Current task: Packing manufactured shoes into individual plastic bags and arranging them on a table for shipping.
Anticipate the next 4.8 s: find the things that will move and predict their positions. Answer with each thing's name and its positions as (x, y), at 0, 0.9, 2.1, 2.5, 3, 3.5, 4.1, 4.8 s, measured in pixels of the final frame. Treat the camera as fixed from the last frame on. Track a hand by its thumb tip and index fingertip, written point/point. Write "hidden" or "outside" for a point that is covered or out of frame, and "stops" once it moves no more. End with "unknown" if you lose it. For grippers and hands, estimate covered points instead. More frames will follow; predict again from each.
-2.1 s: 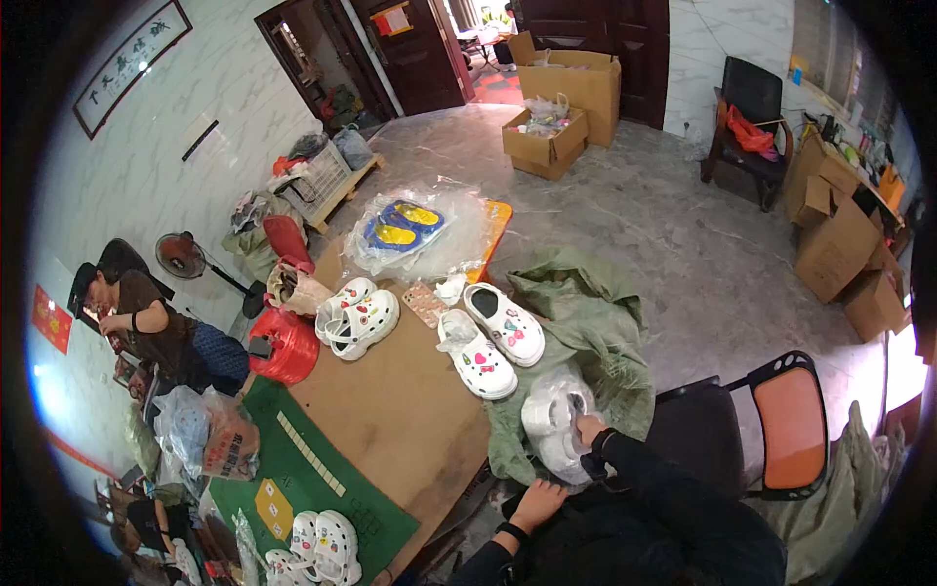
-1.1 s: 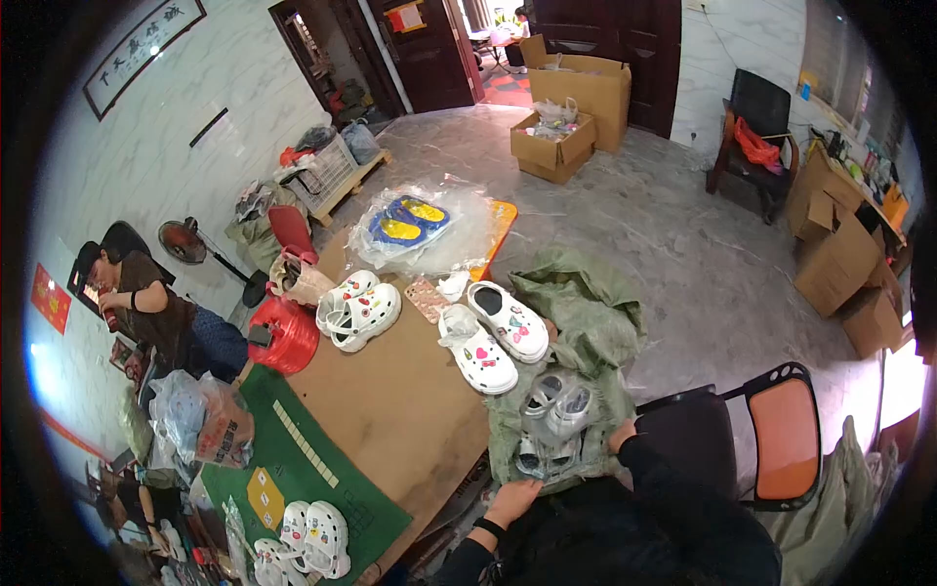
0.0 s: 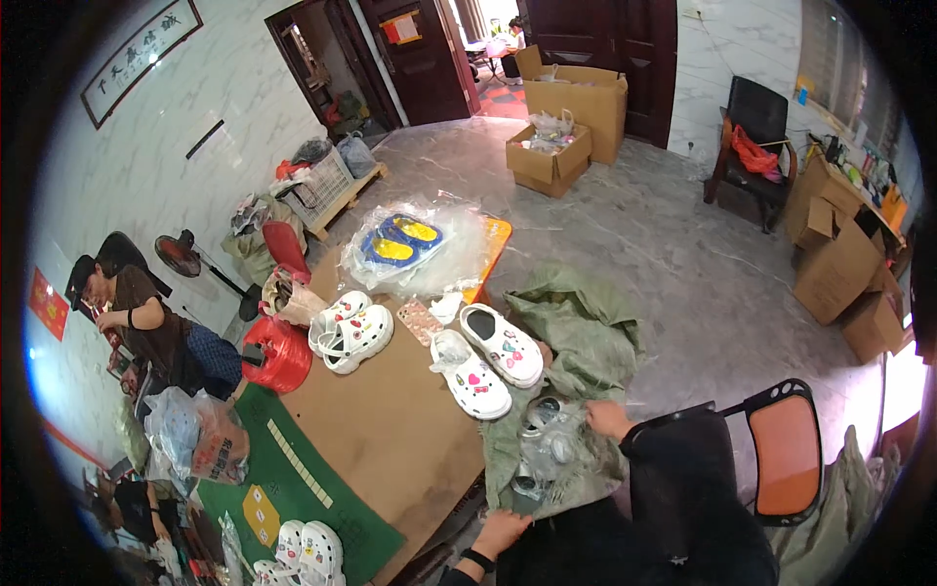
green woven sack: (565, 393) (570, 389) (575, 389) (577, 391) (576, 391) (581, 392) stops
left hand: (519, 526)/(526, 520) (509, 544)/(515, 537) (517, 526)/(517, 526) (509, 517)/(513, 512) (506, 517)/(506, 512) (495, 534)/(501, 518) (387, 560)/(379, 546) (328, 555)/(308, 553)
right hand: (589, 415)/(591, 410) (627, 394)/(635, 361) (618, 507)/(618, 504) (611, 498)/(626, 487) (617, 497)/(621, 492) (598, 480)/(601, 479) (408, 547)/(407, 542) (407, 550)/(410, 542)

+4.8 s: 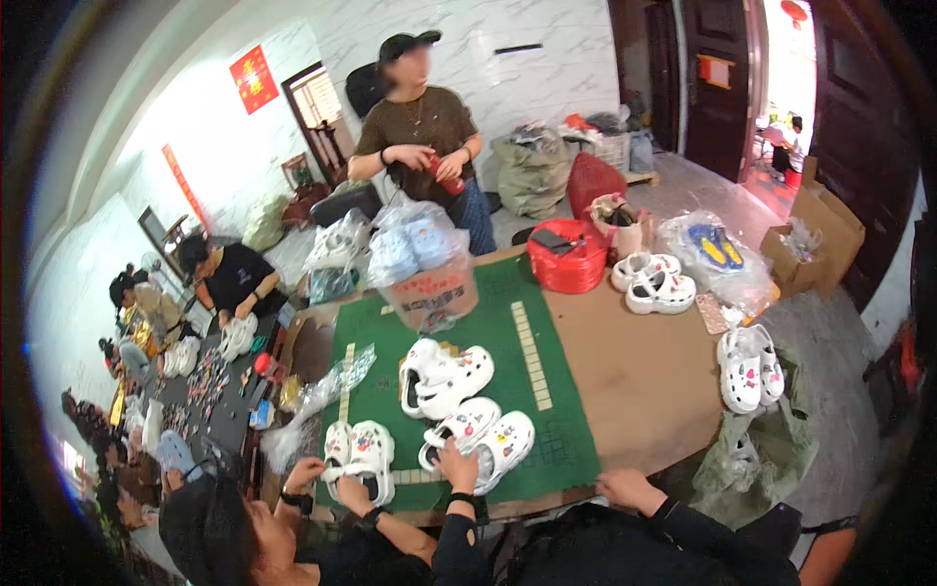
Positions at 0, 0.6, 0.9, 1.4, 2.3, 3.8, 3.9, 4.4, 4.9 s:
pair of white clogs with charms: (479, 441) (550, 438) (585, 432) (591, 428) (583, 435) (602, 421) (597, 422) (617, 423) (617, 423)
clear plastic bag: hidden (612, 437) (612, 437) (631, 424) (617, 442) (639, 435) (634, 438) (637, 434) (632, 428)
left hand: (475, 454)/(452, 439) (539, 444)/(522, 435) (573, 447)/(559, 437) (583, 468)/(578, 450) (581, 497)/(586, 482) (597, 459)/(604, 418) (596, 461)/(604, 421) (602, 458)/(606, 433) (594, 433)/(599, 427)
right hand: (602, 487)/(604, 482) (587, 460)/(586, 445) (607, 445)/(604, 435) (613, 447)/(610, 431) (598, 455)/(606, 454) (621, 463)/(619, 451) (628, 458)/(626, 448) (626, 445)/(624, 445) (619, 460)/(624, 440)

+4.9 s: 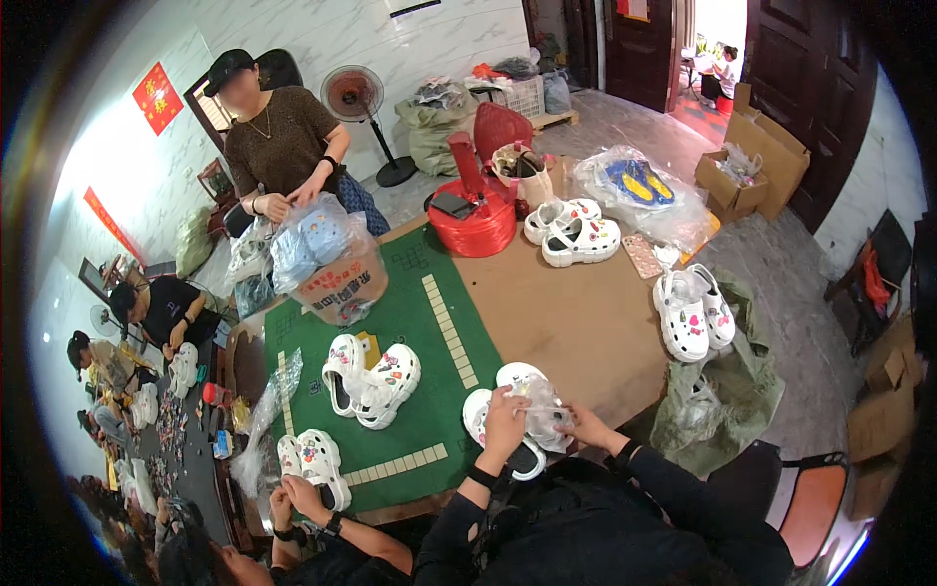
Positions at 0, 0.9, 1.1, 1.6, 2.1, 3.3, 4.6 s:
clear plastic bag: (545, 416) (532, 415) (529, 418) (529, 391) (521, 379) (479, 391) (399, 319)
left hand: (521, 410)/(525, 402) (498, 439)/(498, 428) (498, 433)/(499, 426) (501, 416)/(485, 402) (462, 405)/(446, 401) (474, 410)/(478, 413) (385, 395)/(361, 383)
right hand: (558, 430)/(561, 406) (559, 379)/(556, 380) (538, 410)/(539, 397) (564, 376)/(557, 374) (583, 349)/(581, 343) (491, 411)/(518, 360) (528, 318)/(517, 296)

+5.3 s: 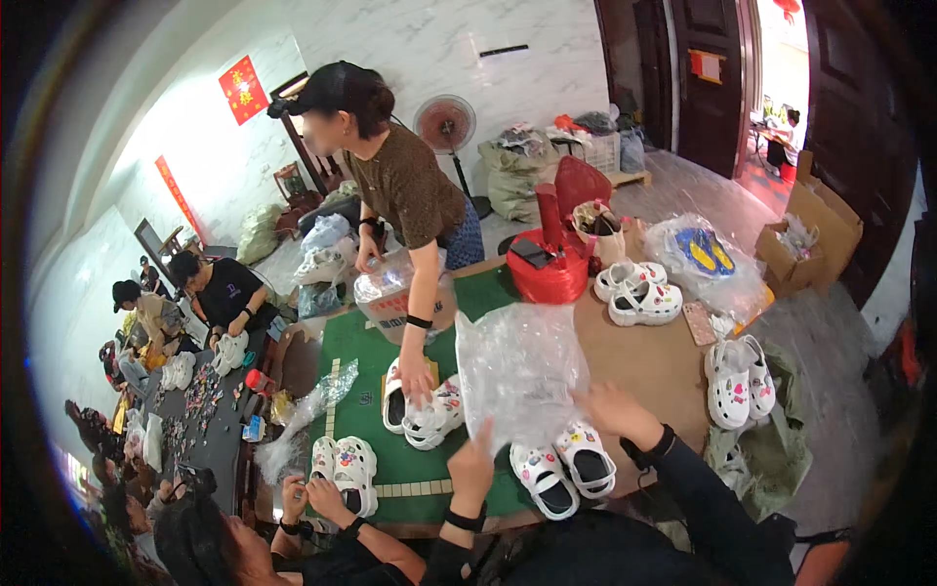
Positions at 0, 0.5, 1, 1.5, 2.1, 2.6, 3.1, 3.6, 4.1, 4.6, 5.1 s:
clear plastic bag: (521, 374) (523, 418) (507, 442) (505, 445) (506, 440) (509, 441) (511, 438) (508, 441) (488, 412) (499, 431) (503, 431)
left hand: (479, 451)/(481, 427) (512, 465)/(508, 454) (490, 484)/(484, 475) (491, 483)/(484, 475) (494, 477)/(489, 472) (496, 478)/(489, 475) (500, 480)/(494, 477) (500, 476)/(492, 475) (455, 421)/(459, 426) (473, 464)/(474, 467) (484, 469)/(486, 478)
right hand: (591, 423)/(573, 390) (825, 472)/outside (766, 467)/outside (692, 474)/outside (661, 497)/outside (677, 508)/outside (669, 497)/outside unknown

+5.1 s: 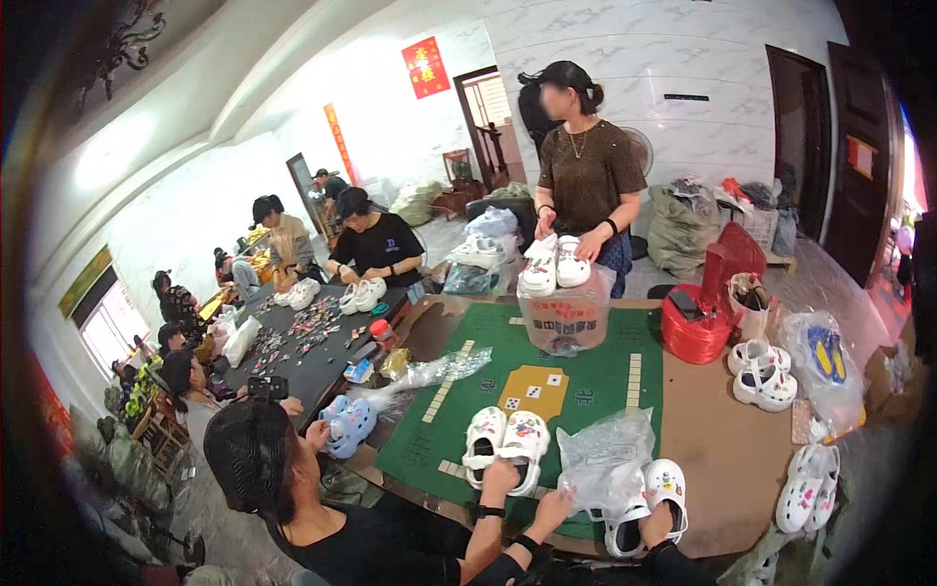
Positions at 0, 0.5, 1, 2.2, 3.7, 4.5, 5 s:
pair of white clogs with charms: (646, 504) (736, 480) (741, 496) (701, 504) (661, 500) stops
clear plastic bag: (605, 460) (641, 463) (659, 451) (671, 452) (642, 455) stops
left hand: (572, 489)/(567, 497) (621, 483)/(618, 493) (646, 504)/(644, 486) (634, 503)/(641, 490) (639, 519)/(650, 501) (644, 521)/(648, 508) (647, 528)/(655, 516)
right hand: (644, 512)/(656, 505) (710, 500)/(710, 492) (738, 503)/(733, 496) (695, 515)/(695, 506) (648, 508)/(661, 488) (657, 519)/(661, 496) (653, 517)/(661, 491)

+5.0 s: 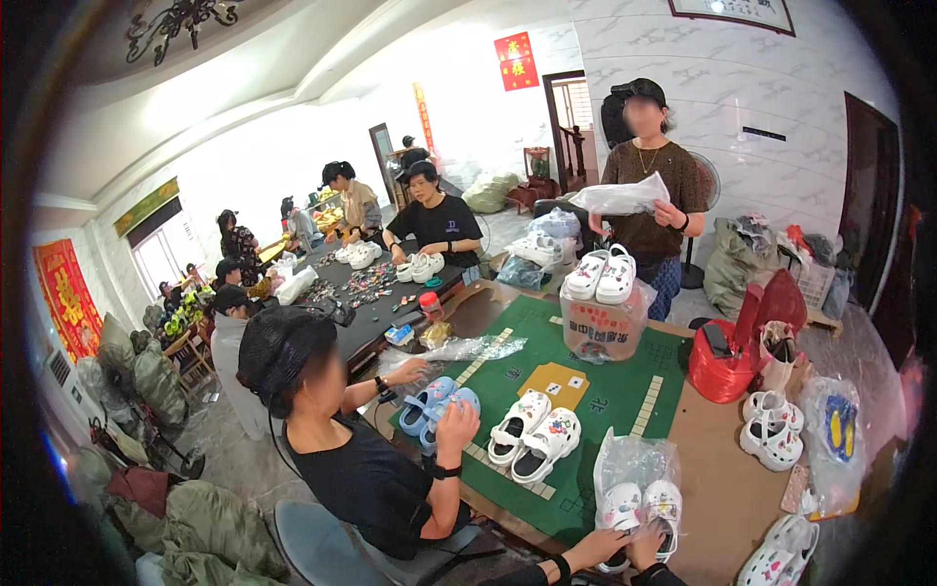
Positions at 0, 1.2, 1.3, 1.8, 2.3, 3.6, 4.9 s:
left hand: (619, 546)/(630, 537) (602, 539)/(598, 530) (601, 541)/(596, 532) (596, 544)/(590, 543) (592, 546)/(588, 545) (582, 551)/(576, 554) (584, 553)/(576, 556)
right hand: (630, 540)/(646, 516) (668, 544)/(688, 530) (667, 542)/(683, 532) (668, 536)/(674, 534) (677, 537)/(681, 536) (662, 545)/(665, 541) (665, 540)/(662, 538)

